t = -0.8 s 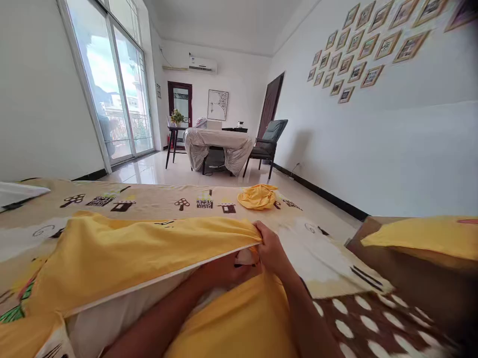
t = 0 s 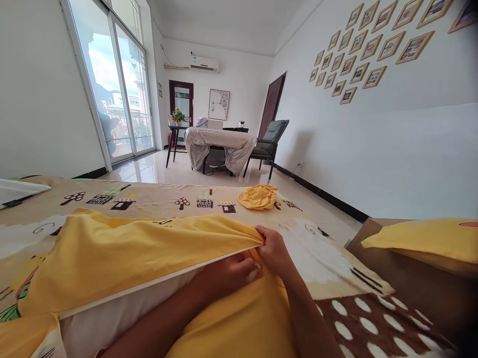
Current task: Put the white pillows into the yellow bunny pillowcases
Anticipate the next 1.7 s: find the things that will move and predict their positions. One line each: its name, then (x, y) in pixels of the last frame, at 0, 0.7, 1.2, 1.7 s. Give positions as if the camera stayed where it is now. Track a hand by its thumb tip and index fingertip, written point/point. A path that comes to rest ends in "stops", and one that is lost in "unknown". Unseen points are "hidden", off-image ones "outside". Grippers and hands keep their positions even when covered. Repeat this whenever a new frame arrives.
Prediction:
left hand: (256, 270)/(255, 272) (251, 263)/(256, 262) (249, 264)/(255, 257) (249, 267)/(246, 271)

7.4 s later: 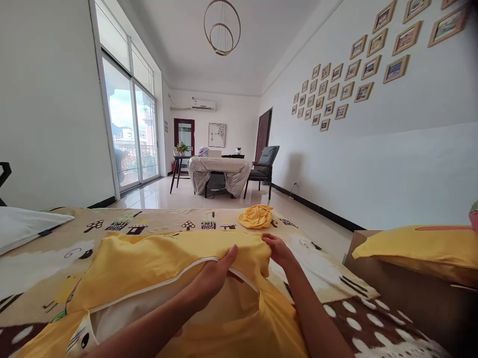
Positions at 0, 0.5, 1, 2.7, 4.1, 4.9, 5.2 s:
yellow bunny pillowcase: (172, 273) (164, 292) (158, 295) (140, 267) (148, 276) (161, 304) (163, 300)
white pillow: (134, 310) (114, 348) outside outside outside outside outside
left hand: (237, 243)/(248, 265) (217, 333)/(227, 301) outside (138, 218)/(143, 212) (199, 178)/(180, 179) (261, 159)/(250, 171) (267, 173)/(246, 184)
right hand: (261, 238)/(262, 237) (261, 204)/(261, 204) (263, 174)/(258, 169) (271, 169)/(268, 174) (258, 127)/(268, 143) (257, 256)/(254, 247) (271, 295)/(259, 274)

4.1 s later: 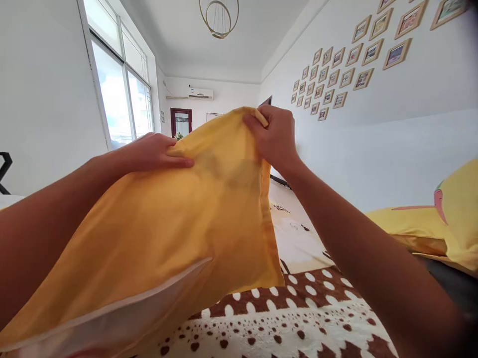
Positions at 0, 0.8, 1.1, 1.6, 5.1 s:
yellow bunny pillowcase: (157, 234) (168, 253) (169, 252) (168, 256) (127, 246)
white pillow: (119, 323) (142, 339) (148, 330) (165, 322) (162, 274)
left hand: (196, 158)/(179, 161) (248, 140)/(239, 151) (254, 153)/(236, 163) (252, 180)/(237, 177) (93, 220)/(84, 223)
right hand: (246, 112)/(255, 126) (245, 222)/(244, 218) (256, 252)/(248, 240) (265, 183)/(263, 193) (221, 279)/(226, 275)

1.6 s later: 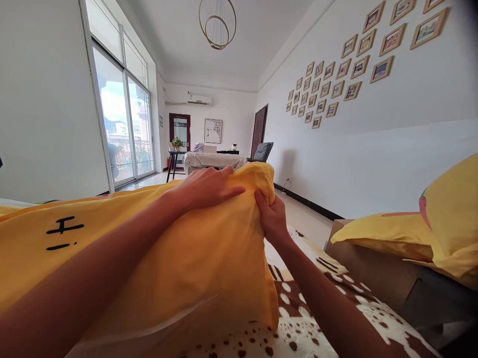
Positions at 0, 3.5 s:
yellow bunny pillowcase: (157, 264) (116, 253)
white pillow: (149, 333) (152, 283)
left hand: (242, 187)/(229, 184) (82, 226)/(72, 229)
right hand: (255, 190)/(254, 199) (213, 287)/(218, 283)

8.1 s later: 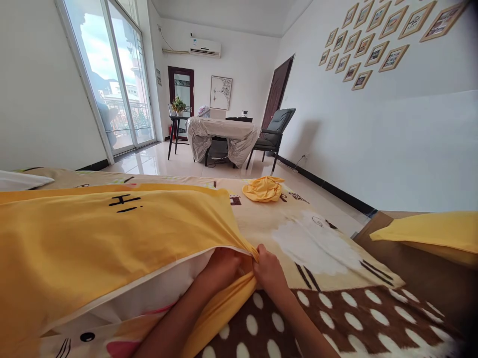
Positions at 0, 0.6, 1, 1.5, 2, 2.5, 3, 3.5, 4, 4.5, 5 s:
left hand: (238, 266)/(243, 267) (242, 266)/(250, 268) (246, 261)/(254, 261) (245, 266)/(251, 269) (244, 261)/(251, 259) (240, 257)/(249, 251) (240, 261)/(247, 263) (241, 259)/(243, 264) (234, 261)/(232, 264) (235, 261)/(237, 264) (241, 255)/(242, 263)
right hand: (259, 261)/(255, 259) (251, 251)/(249, 247) (249, 250)/(245, 248) (250, 246)/(250, 249) (251, 251)/(249, 246) (250, 251)/(249, 247) (250, 249)/(246, 246) (248, 247)/(245, 248) (246, 249)/(243, 250) (247, 248)/(249, 254) (245, 265)/(235, 258)

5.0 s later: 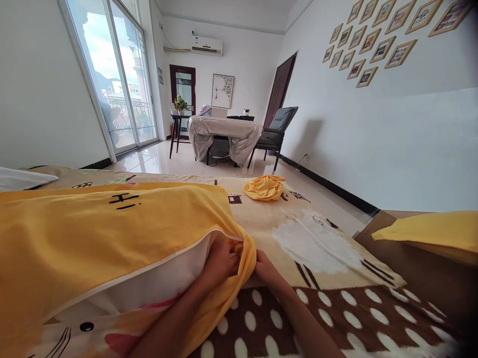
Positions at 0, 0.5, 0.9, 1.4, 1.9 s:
yellow bunny pillowcase: (116, 249) (119, 247) (118, 238) (146, 256) (142, 258)
white pillow: (149, 284) (152, 283) (140, 268) (87, 258) (94, 257)
left hand: (241, 253)/(241, 261) (243, 251)/(244, 252) (244, 256)/(241, 256) (189, 217)/(184, 225) (189, 228)/(192, 231)
right hand: (245, 262)/(235, 256) (246, 261)/(239, 257) (258, 261)/(261, 265) (257, 259)/(254, 247) (256, 275)/(246, 270)

